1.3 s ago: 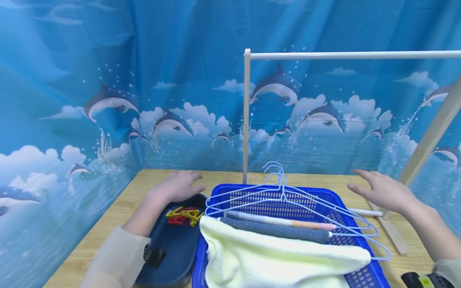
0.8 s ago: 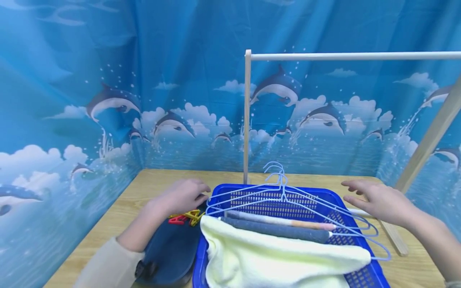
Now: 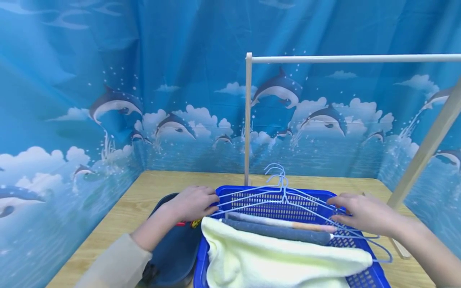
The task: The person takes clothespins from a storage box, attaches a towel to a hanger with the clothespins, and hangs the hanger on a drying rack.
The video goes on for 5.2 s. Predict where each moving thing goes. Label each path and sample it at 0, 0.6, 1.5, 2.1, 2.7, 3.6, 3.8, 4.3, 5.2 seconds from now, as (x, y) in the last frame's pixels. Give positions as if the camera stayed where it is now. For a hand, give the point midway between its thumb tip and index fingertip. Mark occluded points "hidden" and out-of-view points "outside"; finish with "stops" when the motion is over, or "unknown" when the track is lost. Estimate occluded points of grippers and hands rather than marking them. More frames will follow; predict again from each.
light blue wire hanger: (285, 202) (285, 202) (285, 197) (289, 185) (291, 185) (293, 183) (296, 181) (317, 170) (367, 134)
pale yellow towel: (277, 261) (277, 261) (277, 259) (278, 258) (278, 257) (279, 257) (281, 256) (288, 253) (304, 219)
right hand: (327, 214) (337, 232) (341, 223) (347, 209) (352, 207) (364, 201) (365, 200) (385, 188) (426, 164)

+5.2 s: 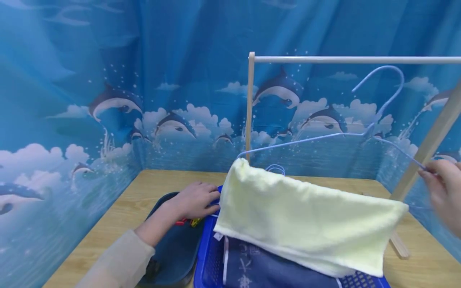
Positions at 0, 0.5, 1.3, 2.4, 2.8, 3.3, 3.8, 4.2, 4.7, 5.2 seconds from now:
light blue wire hanger: (368, 134) (368, 125) (370, 126) (371, 130) (369, 130) (368, 130) (367, 131) (365, 132) (359, 131) (358, 129)
yellow clothespin: hidden (190, 215) (190, 215) (190, 215) (195, 216) (195, 207) (195, 198) (195, 191) (190, 181) (199, 177)
left hand: (219, 206) (214, 199) (190, 196) (199, 215) (197, 219) (195, 218) (199, 212) (199, 201) (198, 182) (208, 179)
right hand: (427, 164) (423, 158) (425, 161) (424, 163) (422, 164) (419, 165) (419, 165) (418, 165) (415, 168) (417, 165)

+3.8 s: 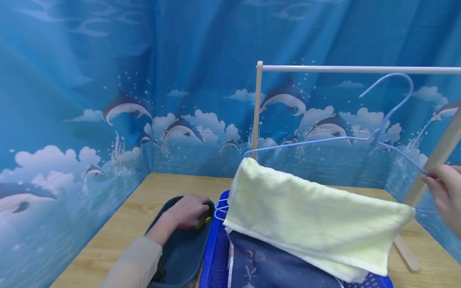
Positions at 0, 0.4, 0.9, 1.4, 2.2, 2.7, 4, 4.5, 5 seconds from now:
light blue wire hanger: (375, 138) (373, 139) (367, 138) (366, 136) (356, 134) (351, 134) stops
pale yellow towel: (313, 219) (312, 219) (312, 218) (312, 217) (314, 221) (312, 220) (312, 223) (314, 225) (315, 229)
yellow clothespin: (203, 201) (203, 193) (200, 184) (210, 178) (263, 183) (299, 192) (381, 192) (387, 184) (391, 182)
left hand: (205, 216) (205, 205) (205, 186) (217, 183) (263, 188) (302, 195) (385, 193) (392, 187) (397, 184)
right hand: (428, 172) (427, 173) (424, 176) (426, 172) (423, 168) (415, 172) (413, 172) stops

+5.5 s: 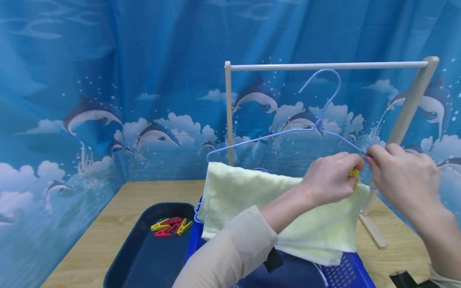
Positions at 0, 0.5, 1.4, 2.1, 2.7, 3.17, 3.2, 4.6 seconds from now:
pale yellow towel: (292, 222) (292, 224) (292, 225) (292, 225) (291, 226) (279, 192) (278, 192) (294, 213)
yellow clothespin: (354, 175) (362, 177) hidden hidden hidden (355, 178) (355, 178) (346, 182)
left hand: (360, 175) (362, 176) (359, 180) (353, 185) (355, 187) (356, 184) (356, 184) (288, 206)

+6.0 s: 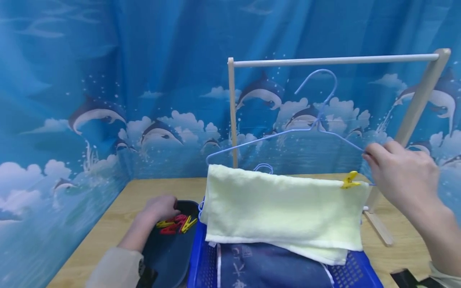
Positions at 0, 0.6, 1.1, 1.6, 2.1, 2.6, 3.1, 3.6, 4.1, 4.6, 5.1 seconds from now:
left hand: (176, 214) (178, 220) (185, 223) (185, 224) (186, 223) (186, 221) stops

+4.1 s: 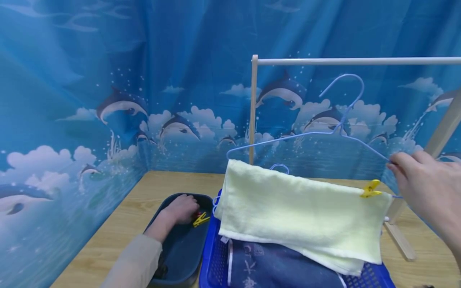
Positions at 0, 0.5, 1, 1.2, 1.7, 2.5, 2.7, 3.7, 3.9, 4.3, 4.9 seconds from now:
red clothespin: hidden hidden hidden hidden (204, 205) (201, 186) (201, 185) (200, 184) (202, 182) (205, 176) (210, 172)
left hand: (193, 217) (194, 217) (196, 216) (198, 214) (199, 210) (202, 189) (201, 187) (199, 187) (200, 186) (202, 184) (210, 174)

